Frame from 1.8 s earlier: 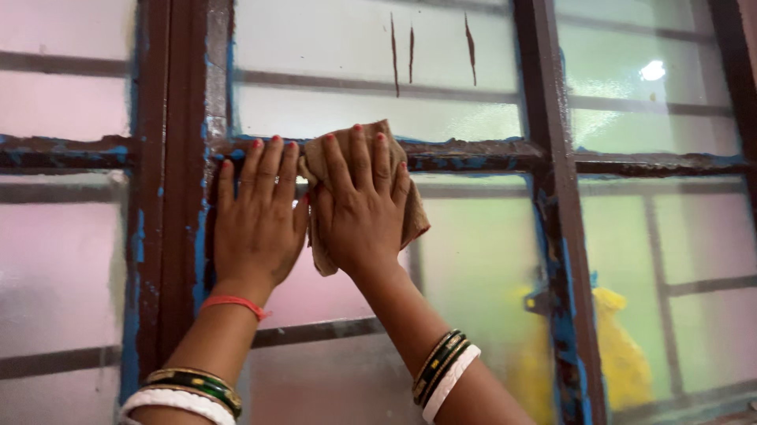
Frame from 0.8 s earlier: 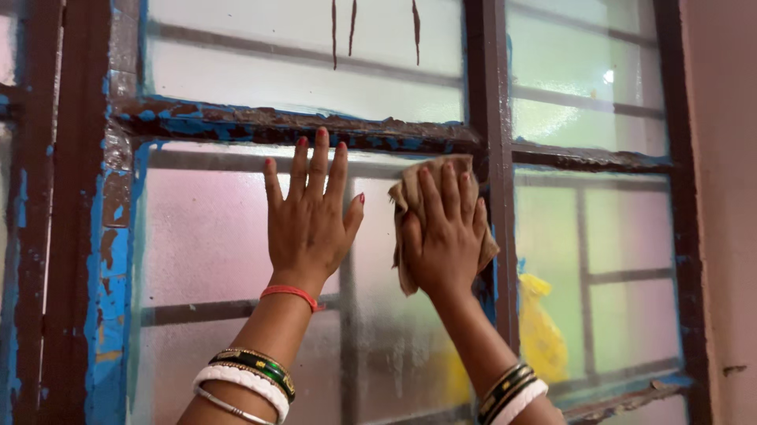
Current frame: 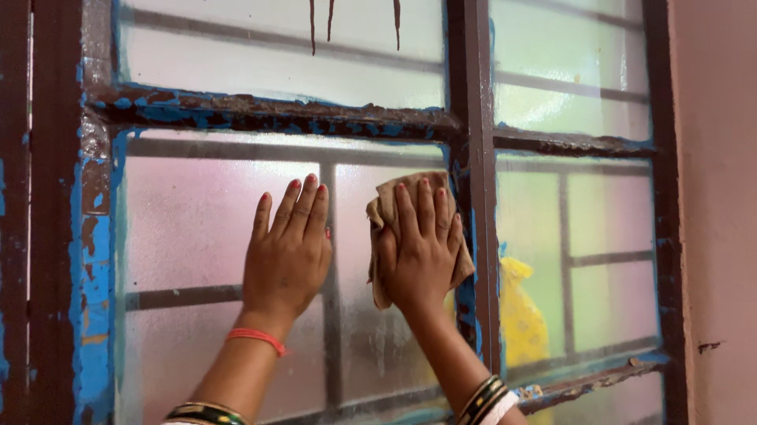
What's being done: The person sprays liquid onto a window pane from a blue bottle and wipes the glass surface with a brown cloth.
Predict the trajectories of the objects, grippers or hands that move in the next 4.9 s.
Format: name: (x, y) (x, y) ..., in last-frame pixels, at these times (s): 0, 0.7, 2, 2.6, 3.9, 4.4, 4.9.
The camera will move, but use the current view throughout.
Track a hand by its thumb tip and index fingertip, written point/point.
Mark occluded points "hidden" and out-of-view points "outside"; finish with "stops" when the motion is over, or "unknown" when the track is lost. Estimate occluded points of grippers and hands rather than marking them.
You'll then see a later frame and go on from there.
brown cloth: (419, 236) (415, 249) (274, 250) (249, 288) (259, 320) (232, 328) (182, 374)
left hand: (325, 233)/(322, 188) (266, 247)/(254, 199) (185, 263)/(181, 213) (167, 273)/(166, 220) (141, 304)/(89, 247) (135, 360)/(82, 292) (144, 392)/(84, 324)
right hand: (390, 228)/(403, 190) (382, 245)/(391, 201) (238, 254)/(239, 200) (210, 292)/(217, 233) (213, 318)/(227, 263) (186, 336)/(192, 280) (124, 393)/(127, 329)

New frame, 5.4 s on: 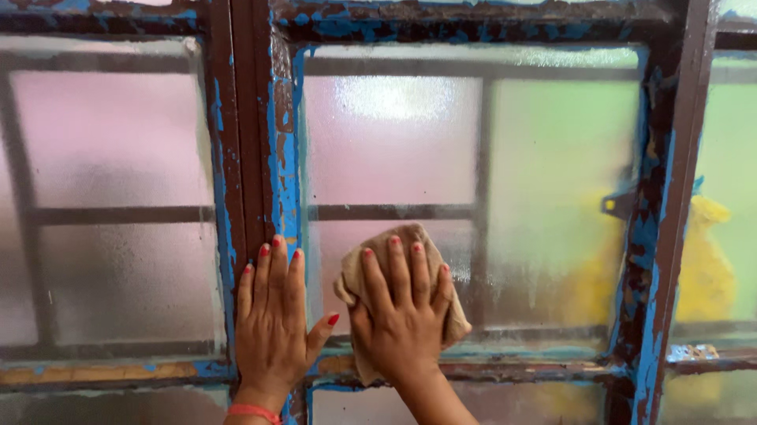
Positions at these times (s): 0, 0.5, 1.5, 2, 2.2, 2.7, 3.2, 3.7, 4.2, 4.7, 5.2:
brown cloth: (401, 297) (439, 293) (509, 312) (588, 315) (597, 273) (668, 315) (673, 257) (704, 322) (741, 259) outside outside
left hand: (337, 310)/(294, 249) (335, 315)/(294, 260) (474, 328)/(444, 265) (522, 316)/(499, 256) (525, 311)/(502, 253) (619, 294)/(601, 239) (640, 306)/(606, 243) (653, 315)/(610, 248) outside/(756, 190) outside/(737, 184) outside/(730, 185)
right hand: (357, 297)/(366, 251) (400, 303)/(405, 254) (459, 322)/(470, 270) (545, 312)/(563, 266) (557, 276)/(564, 225) (624, 310)/(632, 264) (639, 265)/(649, 217) (670, 320)/(687, 271) (685, 257)/(705, 211) outside (716, 283)/(730, 236)

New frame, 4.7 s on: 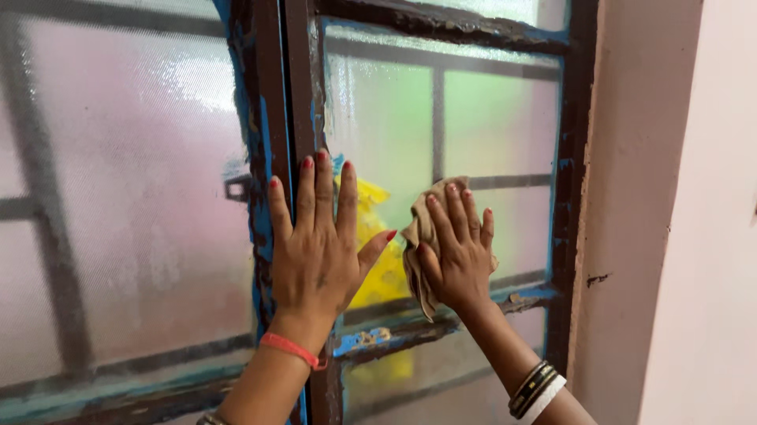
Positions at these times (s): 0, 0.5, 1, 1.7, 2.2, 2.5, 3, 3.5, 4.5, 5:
brown cloth: (447, 243) (406, 259) (486, 226) (542, 217) (530, 244) (544, 203) (512, 223) (498, 177) (452, 220) (466, 168)
left hand: (391, 230)/(345, 162) (394, 221)/(346, 164) (435, 233)/(401, 184) (487, 231)/(464, 181) (461, 232)/(463, 186) (450, 229)/(458, 185) (427, 221)/(432, 180) (421, 211)/(413, 164) (401, 211)/(390, 160) (396, 210)/(381, 161)
right hand: (417, 242)/(429, 195) (372, 268)/(378, 218) (464, 225)/(479, 183) (518, 213)/(534, 173) (504, 242)/(513, 202) (517, 197)/(535, 158) (485, 221)/(495, 179) (474, 173)/(491, 131) (424, 224)/(431, 177) (434, 166)/(453, 120)

